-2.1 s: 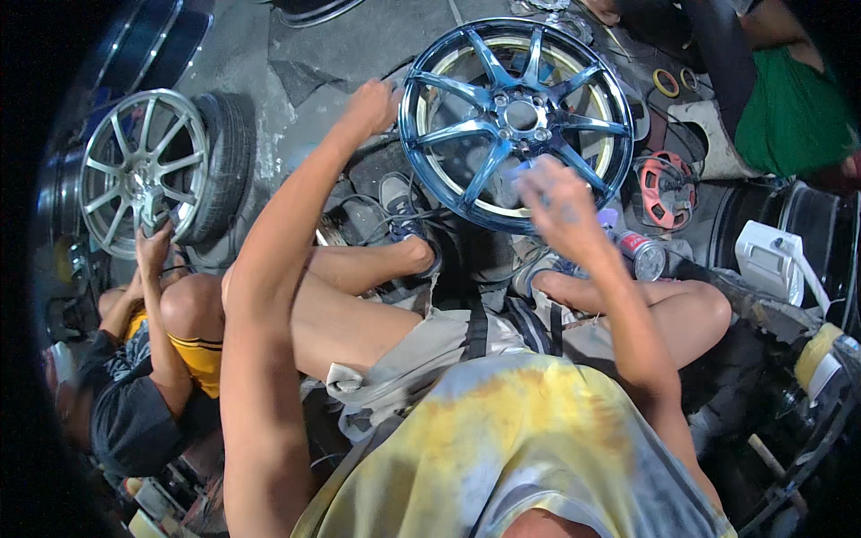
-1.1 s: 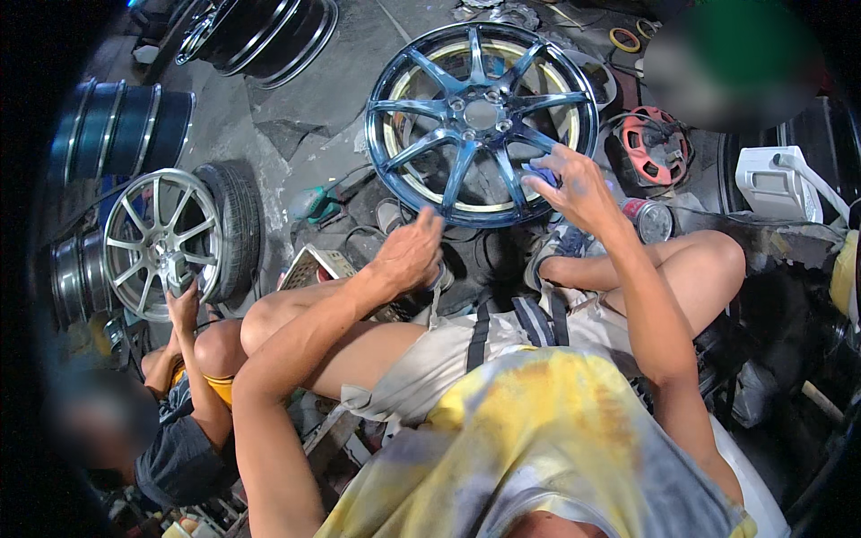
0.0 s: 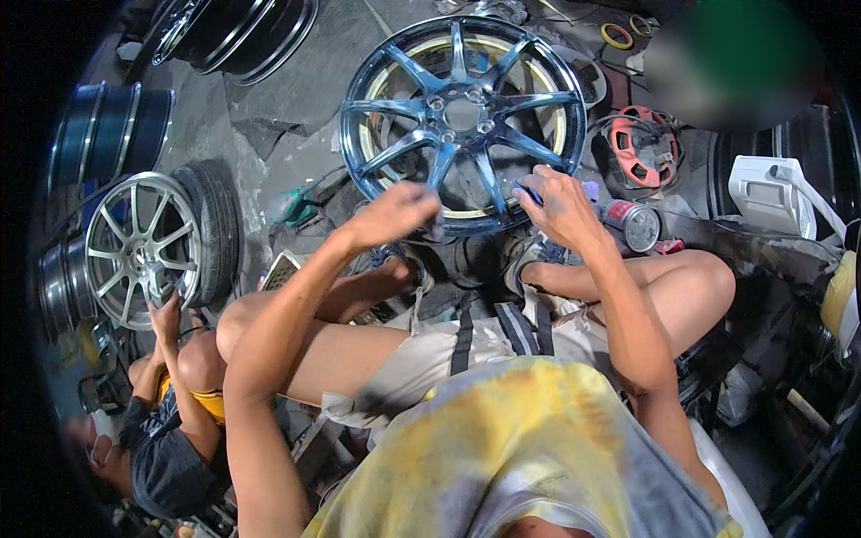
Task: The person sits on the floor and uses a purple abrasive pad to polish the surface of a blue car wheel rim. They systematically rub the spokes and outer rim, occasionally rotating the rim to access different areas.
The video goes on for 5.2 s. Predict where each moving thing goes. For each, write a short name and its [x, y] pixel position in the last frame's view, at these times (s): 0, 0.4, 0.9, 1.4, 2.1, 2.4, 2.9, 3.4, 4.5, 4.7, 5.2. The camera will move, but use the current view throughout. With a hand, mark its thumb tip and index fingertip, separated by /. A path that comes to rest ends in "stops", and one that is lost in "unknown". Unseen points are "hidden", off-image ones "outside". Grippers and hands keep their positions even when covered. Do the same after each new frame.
purple abrasive pad: [530, 194] [528, 195] [519, 198] [518, 201] [556, 201] [561, 176] [480, 193] [397, 214] [389, 192] [406, 208] [391, 196]
left hand: [433, 215]/[430, 229] [446, 301]/[427, 292] [410, 260]/[405, 219] [361, 211]/[354, 170] [346, 124]/[333, 143] [354, 146]/[348, 166] [341, 126]/[348, 151] [359, 102]/[365, 129] [361, 99]/[374, 122] stops
right hand: [523, 196]/[527, 187] [522, 190]/[528, 185] [517, 200]/[520, 189] [516, 201]/[518, 190] [550, 203]/[557, 209] [559, 168]/[561, 177] [482, 203]/[481, 187] [413, 225]/[402, 214] [412, 214]/[397, 199] [424, 225]/[404, 208] [412, 216]/[392, 200]

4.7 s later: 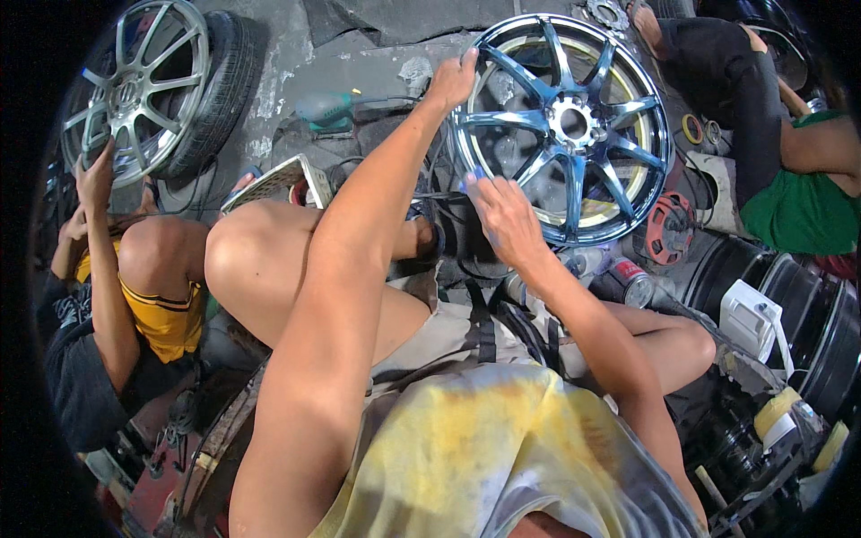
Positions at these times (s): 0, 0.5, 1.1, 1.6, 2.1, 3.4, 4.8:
purple abrasive pad: [475, 179] [467, 160] [464, 136] [470, 181] [483, 203] [450, 113] [666, 137]
left hand: [474, 47]/[467, 69] [475, 48]/[464, 72] [477, 50]/[463, 74] [479, 51]/[464, 70] [485, 52]/[476, 68] [506, 293]/[507, 257] [507, 259]/[515, 231]
right hand: [484, 205]/[473, 178] [476, 189]/[467, 164] [466, 161]/[462, 149] [478, 194]/[468, 170] [509, 209]/[488, 193] [480, 106]/[457, 93] [662, 142]/[660, 131]

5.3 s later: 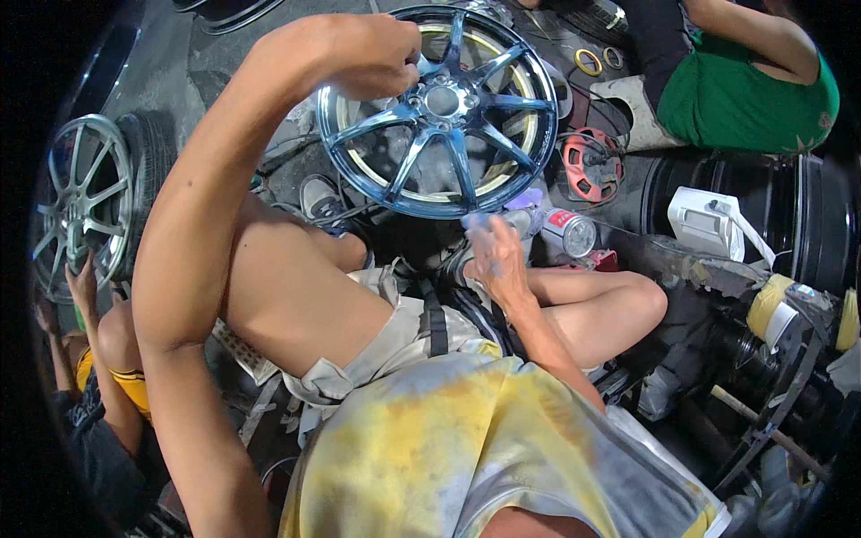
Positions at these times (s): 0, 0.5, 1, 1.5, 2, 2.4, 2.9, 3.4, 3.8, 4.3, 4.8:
purple abrasive pad: [475, 222] [487, 217] [410, 221] [389, 240] [495, 186] [484, 200] [490, 196] [486, 190] [498, 184] [490, 181] [490, 181]
left hand: [397, 69]/[383, 63] [346, 65]/[332, 71] [362, 66]/[345, 75] [352, 78]/[333, 81] [319, 94]/[311, 90] [312, 113]/[302, 113] [307, 124]/[310, 119] [305, 123]/[306, 117] [301, 150]/[300, 135] [368, 229]/[369, 202] [357, 239]/[374, 195]
right hand: [484, 234]/[483, 216] [489, 242]/[475, 222] [436, 238]/[418, 223] [417, 247]/[395, 232] [497, 202]/[491, 184] [485, 208]/[484, 192] [483, 202]/[492, 196] [481, 203]/[491, 199] [492, 192]/[501, 185] [482, 187]/[495, 185] [486, 187]/[493, 178]

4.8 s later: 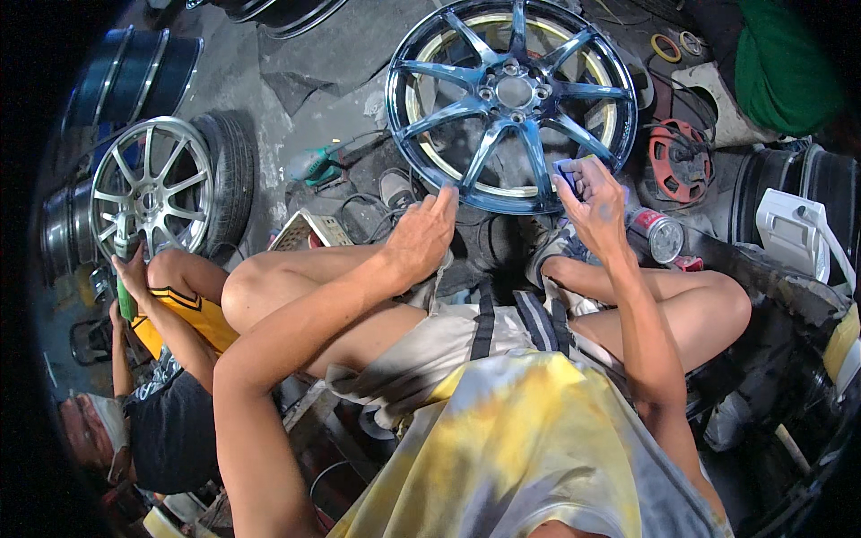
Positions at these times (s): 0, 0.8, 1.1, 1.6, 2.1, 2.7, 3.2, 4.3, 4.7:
blue car wheel rim: [514, 95] [514, 95] [514, 95] [514, 95] [529, 100] stops
purple abrasive pad: [566, 175] [557, 181] [540, 176] [456, 171] [433, 171] [416, 151] [425, 170] [416, 148] [424, 161]
left hand: [431, 230]/[449, 187] [425, 195]/[422, 173] [422, 191]/[418, 165] [425, 186]/[418, 182] [395, 63]/[404, 87] [399, 58]/[405, 87] [391, 60]/[397, 88] [396, 59]/[400, 89] [398, 59]/[400, 88]
right hand: [562, 181]/[570, 172] [555, 185]/[557, 169] [542, 186]/[540, 171] [457, 183]/[453, 172] [440, 181]/[434, 171] [419, 157]/[421, 151] [423, 172]/[424, 164] stops

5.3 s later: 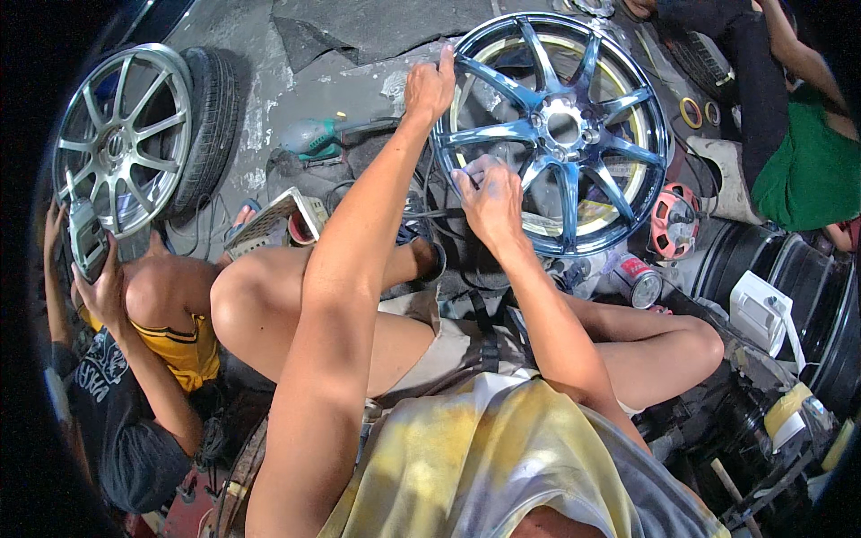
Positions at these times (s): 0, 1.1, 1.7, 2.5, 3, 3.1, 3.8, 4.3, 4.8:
purple abrasive pad: [460, 178] [464, 153] [469, 174] [471, 195] [456, 158] [472, 202] [473, 201] [539, 212] [535, 228]
left hand: [452, 48]/[436, 75] [457, 47]/[443, 74] [449, 49]/[431, 75] [450, 47]/[433, 74] [448, 46]/[432, 75] [447, 46]/[432, 74] [449, 48]/[433, 72] [449, 44]/[433, 71] [452, 171]/[444, 196]
right hand: [460, 173]/[472, 171] [459, 157]/[467, 158] [463, 180]/[470, 178] [476, 201]/[478, 193] [455, 166]/[454, 163] [473, 203]/[470, 199] [473, 207]/[472, 203] [541, 223]/[541, 214] [533, 231]/[545, 223]

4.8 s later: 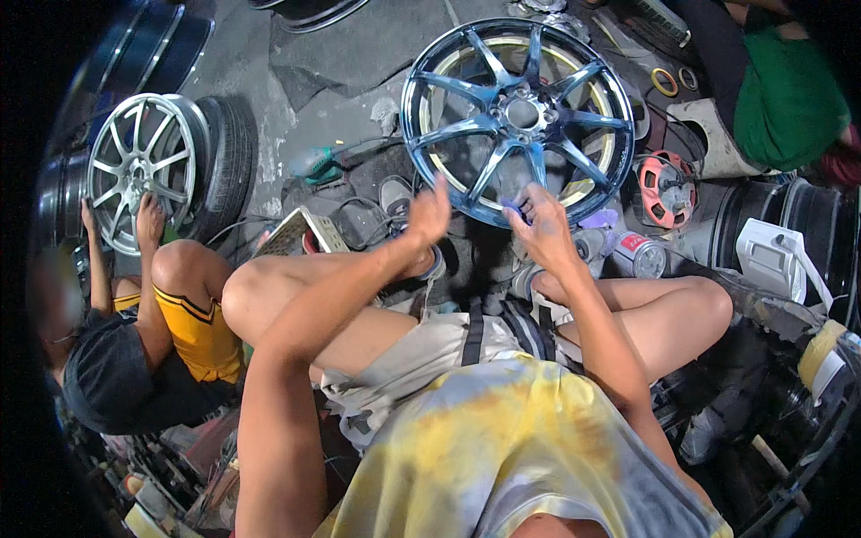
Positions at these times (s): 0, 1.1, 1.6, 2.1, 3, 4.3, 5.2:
purple abrasive pad: [514, 208] [459, 194] [471, 209] [574, 212] [561, 186] [532, 228] [513, 221]
left hand: [439, 175]/[440, 202] [426, 141]/[407, 148] [429, 98]/[407, 107] [417, 123]/[401, 128] [547, 176]/[548, 174] [426, 85]/[410, 100] [426, 83]/[412, 100]
right hand: [512, 211]/[523, 202] [457, 201]/[456, 191] [475, 217]/[475, 217] [585, 201]/[571, 207] [557, 186]/[551, 190] [531, 236]/[532, 225] [522, 234]/[523, 230]

